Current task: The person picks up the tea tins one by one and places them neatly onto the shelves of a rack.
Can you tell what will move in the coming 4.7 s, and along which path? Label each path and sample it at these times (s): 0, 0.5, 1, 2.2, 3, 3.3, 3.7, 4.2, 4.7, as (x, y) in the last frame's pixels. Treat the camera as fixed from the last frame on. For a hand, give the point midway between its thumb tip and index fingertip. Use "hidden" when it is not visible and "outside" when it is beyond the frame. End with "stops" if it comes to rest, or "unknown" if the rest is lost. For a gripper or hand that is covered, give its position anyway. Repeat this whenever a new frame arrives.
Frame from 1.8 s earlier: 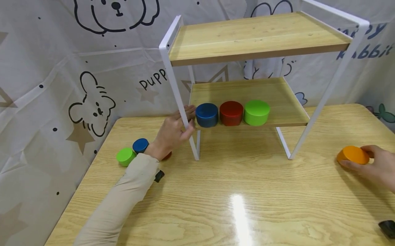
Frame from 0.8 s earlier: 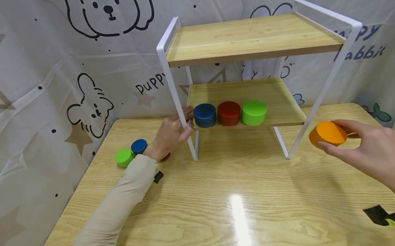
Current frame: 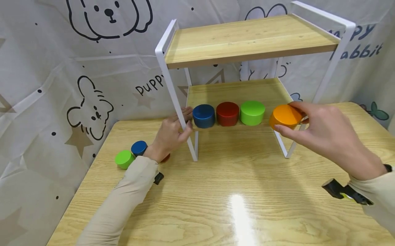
orange round tea tin: (286, 118) (282, 112) stops
left hand: (192, 117) (192, 117) (192, 117) (192, 117) (192, 118) (192, 118) (192, 119) (174, 131) (149, 153)
right hand: (280, 119) (276, 115) (274, 114) (293, 111) (287, 114) stops

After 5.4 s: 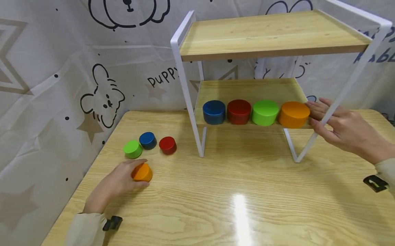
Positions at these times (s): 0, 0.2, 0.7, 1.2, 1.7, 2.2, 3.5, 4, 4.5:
orange round tea tin: (142, 173) (141, 171) (142, 168) (142, 166) (146, 153) (167, 133) (315, 75) (343, 43) (363, 21)
left hand: (150, 170) (146, 169) (146, 165) (147, 160) (152, 150) (174, 131) (315, 82) unknown

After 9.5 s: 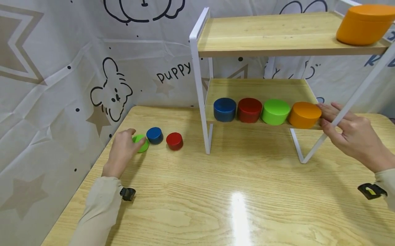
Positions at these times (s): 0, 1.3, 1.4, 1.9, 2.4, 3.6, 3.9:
green round tea tin: (140, 143) (140, 136) (141, 133) (144, 116) (156, 94) (196, 50) hidden
left hand: (141, 135) (142, 130) (142, 127) (149, 112) (162, 90) (204, 47) unknown

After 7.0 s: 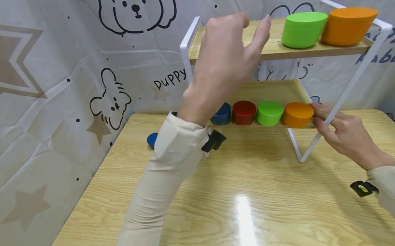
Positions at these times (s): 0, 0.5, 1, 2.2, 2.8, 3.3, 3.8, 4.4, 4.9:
red round tea tin: (173, 146) (173, 146) (173, 146) (163, 137) (165, 143) (173, 143) (173, 140) (180, 126) (195, 120)

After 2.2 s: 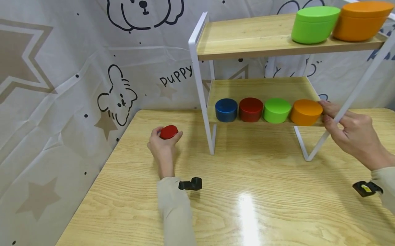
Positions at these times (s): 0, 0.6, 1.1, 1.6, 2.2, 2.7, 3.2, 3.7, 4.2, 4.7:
red round tea tin: (169, 134) (170, 139) (179, 140) (179, 136) (186, 123) (202, 116) (216, 100) (230, 75) (260, 40) (273, 23)
left hand: (174, 130) (174, 136) (182, 138) (184, 134) (192, 120) (207, 112) (222, 96) (236, 73) (262, 39) (273, 16)

